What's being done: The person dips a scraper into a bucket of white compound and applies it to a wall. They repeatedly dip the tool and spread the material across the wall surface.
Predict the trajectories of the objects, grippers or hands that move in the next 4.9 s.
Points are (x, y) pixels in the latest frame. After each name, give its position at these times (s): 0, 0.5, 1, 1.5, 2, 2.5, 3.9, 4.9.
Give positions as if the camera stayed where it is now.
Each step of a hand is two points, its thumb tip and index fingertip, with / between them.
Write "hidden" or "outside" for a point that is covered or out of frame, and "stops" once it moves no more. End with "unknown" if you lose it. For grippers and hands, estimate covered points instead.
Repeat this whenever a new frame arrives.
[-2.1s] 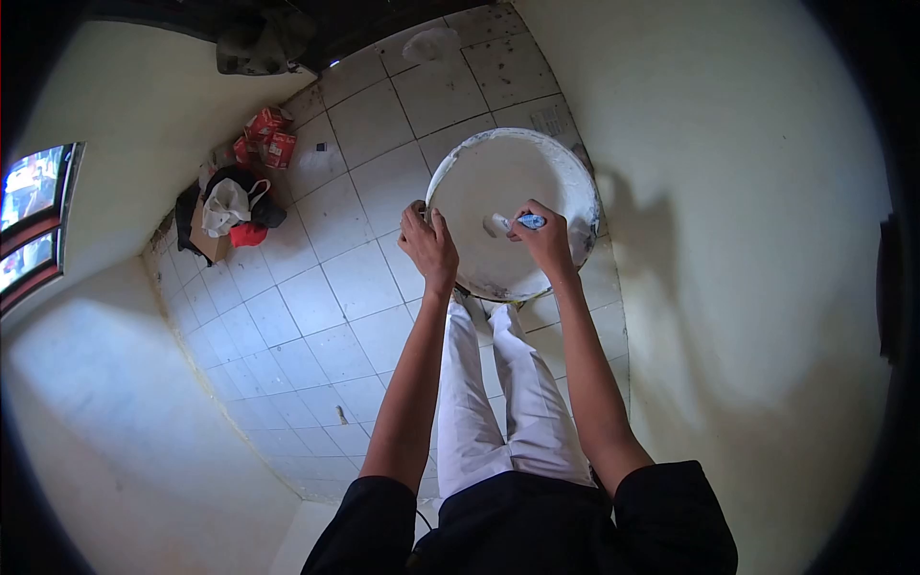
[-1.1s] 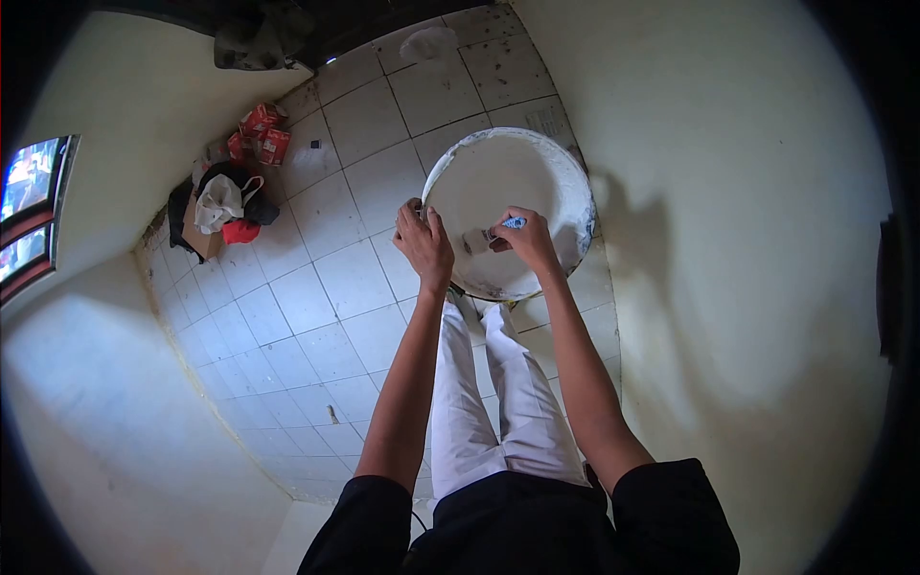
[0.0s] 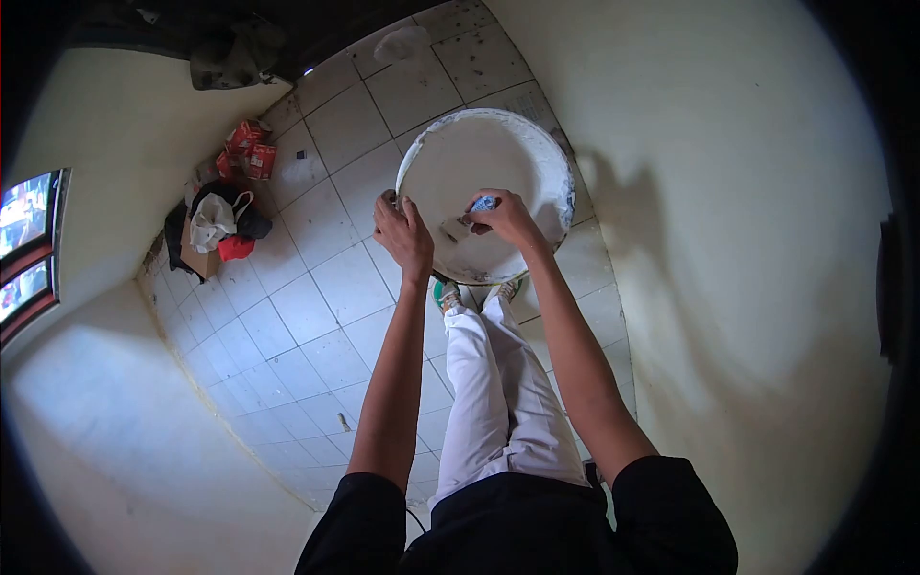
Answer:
paint brush with blue and white handle: (470, 216) (509, 212) (587, 247) (832, 444) hidden hidden hidden hidden
bucket of white compound: (484, 197) (490, 206) (595, 322) hidden hidden hidden hidden hidden
left hand: (407, 199)/(395, 193) (410, 201)/(395, 194) (408, 234)/(408, 231) (629, 295)/(631, 292) unknown
right hand: (468, 217)/(470, 214) (515, 213)/(516, 211) (611, 272)/(614, 264) (811, 481)/(819, 460) unknown

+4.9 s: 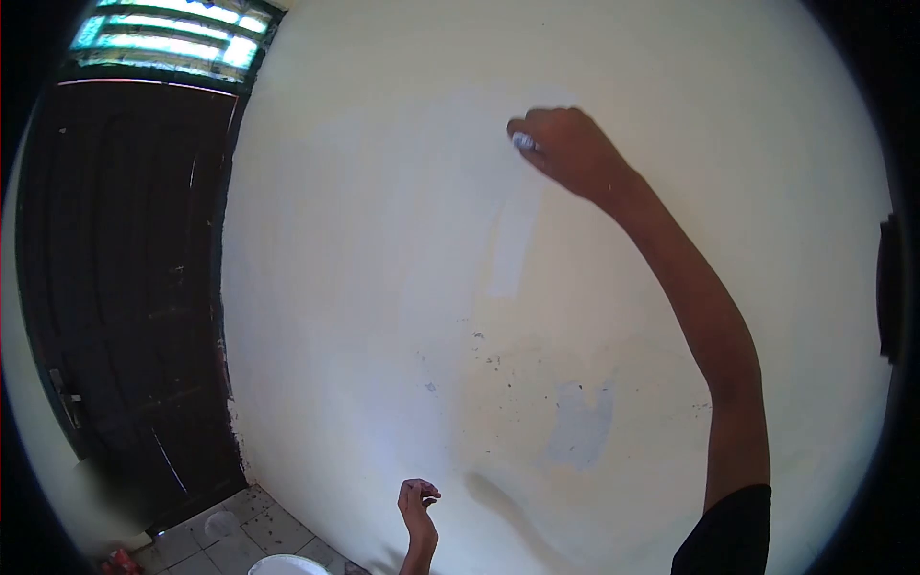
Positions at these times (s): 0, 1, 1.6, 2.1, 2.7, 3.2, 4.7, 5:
paint brush with blue and white handle: (523, 139) (478, 170) (489, 270) (449, 350) (471, 364) (503, 248) (486, 318) (455, 431)
right hand: (527, 145)/(523, 141) (489, 182)/(482, 178) (487, 273)/(487, 263) (455, 353)/(449, 349) (468, 387)/(461, 382) (506, 267)/(495, 256) (480, 338)/(471, 330) (454, 447)/(451, 443)

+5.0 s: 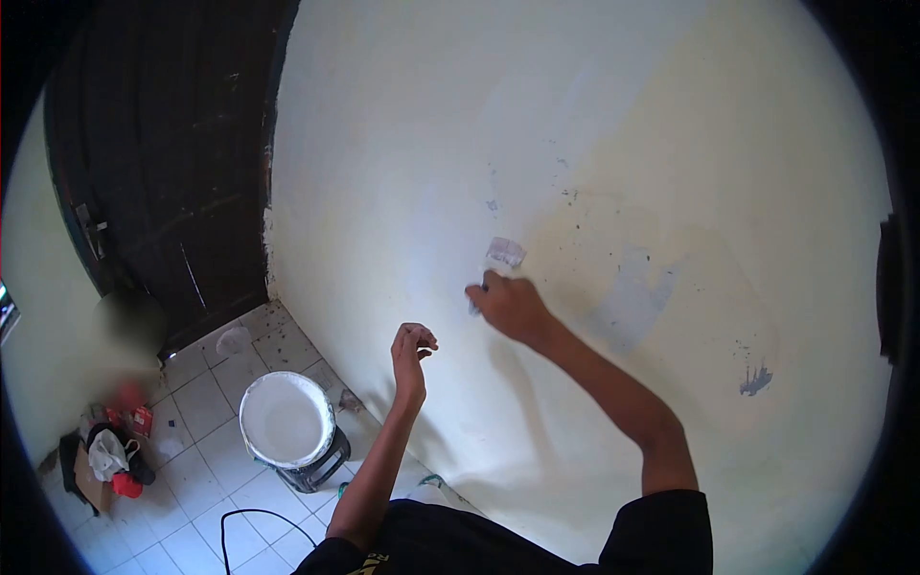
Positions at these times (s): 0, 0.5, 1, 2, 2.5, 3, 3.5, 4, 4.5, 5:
paint brush with blue and white handle: (493, 273) (551, 176) (656, 66) (504, 194) (527, 169) (564, 113) (578, 77) (569, 136) (636, 42) outside
left hand: (417, 330)/(425, 335) (418, 330)/(427, 337) (418, 328)/(426, 335) (424, 328)/(432, 335) (416, 330)/(424, 338) (426, 331)/(432, 337) (431, 322)/(437, 329) (427, 317)/(434, 324) (425, 316)/(432, 322) (435, 313)/(443, 320)
right hand: (485, 292)/(484, 286) (541, 194)/(537, 184) (640, 82)/(640, 72) (492, 212)/(482, 206) (527, 187)/(517, 167) (556, 144)/(543, 125) (573, 88)/(574, 82) (566, 136)/(572, 132) (623, 68)/(613, 56) outside

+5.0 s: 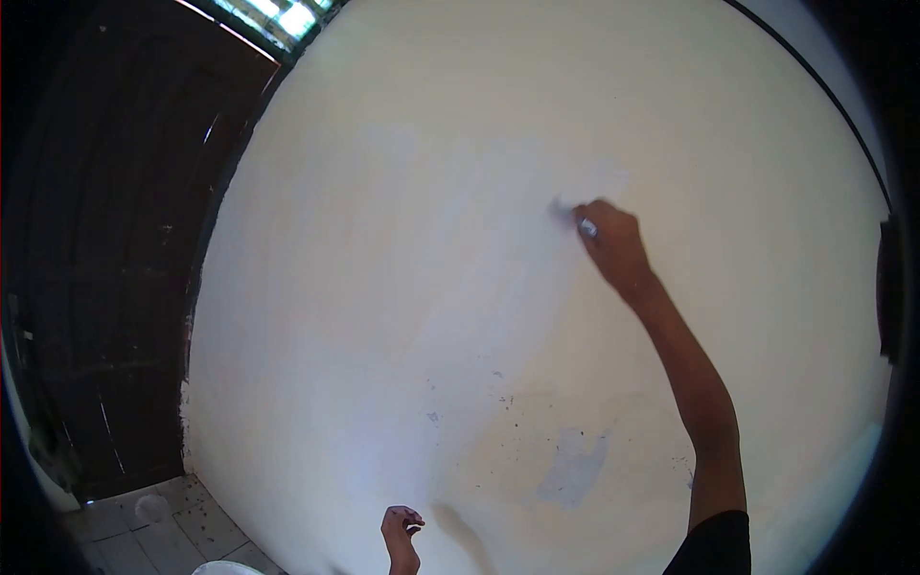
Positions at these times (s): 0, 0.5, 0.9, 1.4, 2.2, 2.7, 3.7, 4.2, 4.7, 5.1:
paint brush with blue and white handle: (575, 220) (484, 438) (522, 365) (444, 457) (433, 445) (492, 412) (461, 458) (471, 405) (528, 299) (472, 384)
left hand: (402, 510)/(410, 515) (383, 508)/(394, 514) (385, 511)/(394, 516) (384, 514)/(392, 518) (368, 517)/(377, 523) (392, 518)/(399, 524) (404, 519)/(410, 525) (402, 516)/(408, 519) (389, 514)/(395, 518) (398, 517)/(405, 521)
right hand: (582, 231)/(577, 218) (482, 461)/(480, 458) (526, 374)/(520, 366) (448, 470)/(440, 463) (442, 455)/(434, 448) (485, 432)/(480, 428) (466, 468)/(462, 461) (463, 430)/(461, 426) (526, 299)/(527, 297) (459, 410)/(457, 403)

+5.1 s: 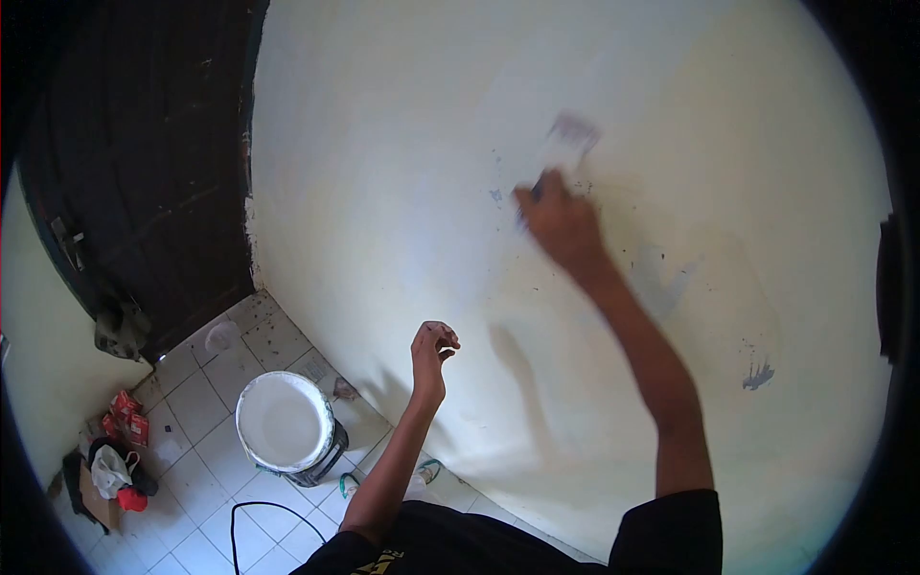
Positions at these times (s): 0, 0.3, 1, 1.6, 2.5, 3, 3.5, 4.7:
paint brush with blue and white handle: (551, 168) (496, 274) (491, 311) (474, 414) (453, 445) (356, 429) (329, 409) (276, 423)
left hand: (438, 328)/(445, 334) (439, 335)/(447, 341) (453, 350)/(460, 355) (444, 447)/(448, 448) (397, 474)/(379, 465) (290, 442)/(276, 441) (217, 402)/(197, 391) (232, 421)/(241, 428)
right hand: (529, 199)/(527, 190) (494, 298)/(491, 289) (479, 327)/(480, 321) (492, 420)/(492, 418) (480, 459)/(474, 455) (392, 443)/(386, 439) (353, 415)/(351, 415) (279, 423)/(278, 423)

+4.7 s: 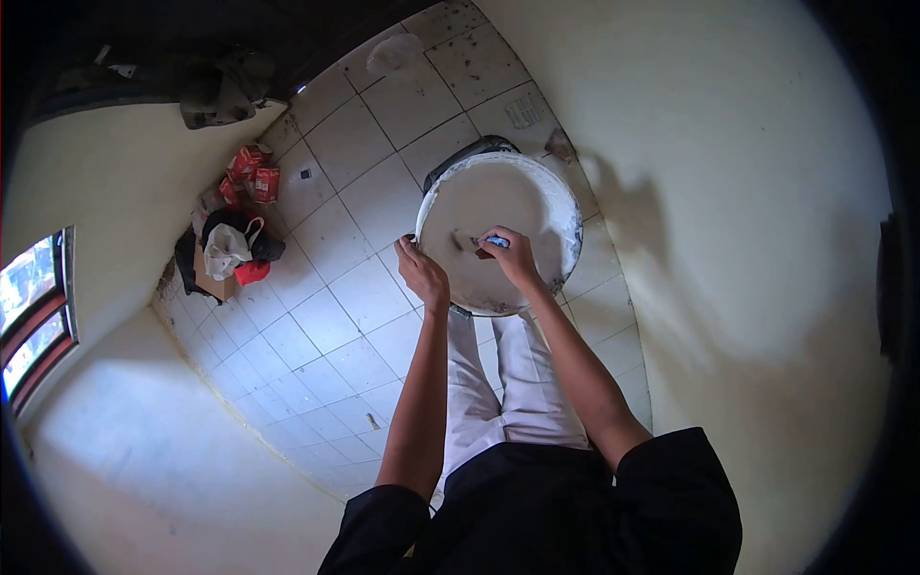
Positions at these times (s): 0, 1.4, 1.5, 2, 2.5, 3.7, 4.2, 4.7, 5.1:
paint brush with blue and white handle: (480, 243) (483, 247) (485, 246) (490, 266) (477, 253) (470, 249) (494, 246) (503, 256) (586, 353)
bucket of white compound: (499, 233) (498, 235) (497, 235) (497, 237) (497, 237) (497, 237) (497, 237) (497, 239) (513, 284)
left hand: (403, 240)/(415, 243) (406, 241)/(416, 247) (405, 241)/(415, 247) (405, 242)/(417, 247) (405, 243)/(417, 248) (405, 242)/(417, 247) (406, 243)/(418, 247) (409, 245)/(417, 244) (453, 275)/(448, 274)
right hand: (485, 244)/(483, 243) (485, 246)/(485, 246) (490, 244)/(490, 243) (506, 256)/(505, 259) (483, 254)/(483, 249) (469, 243)/(478, 242) (504, 249)/(504, 240) (504, 264)/(504, 257) (585, 363)/(591, 353)

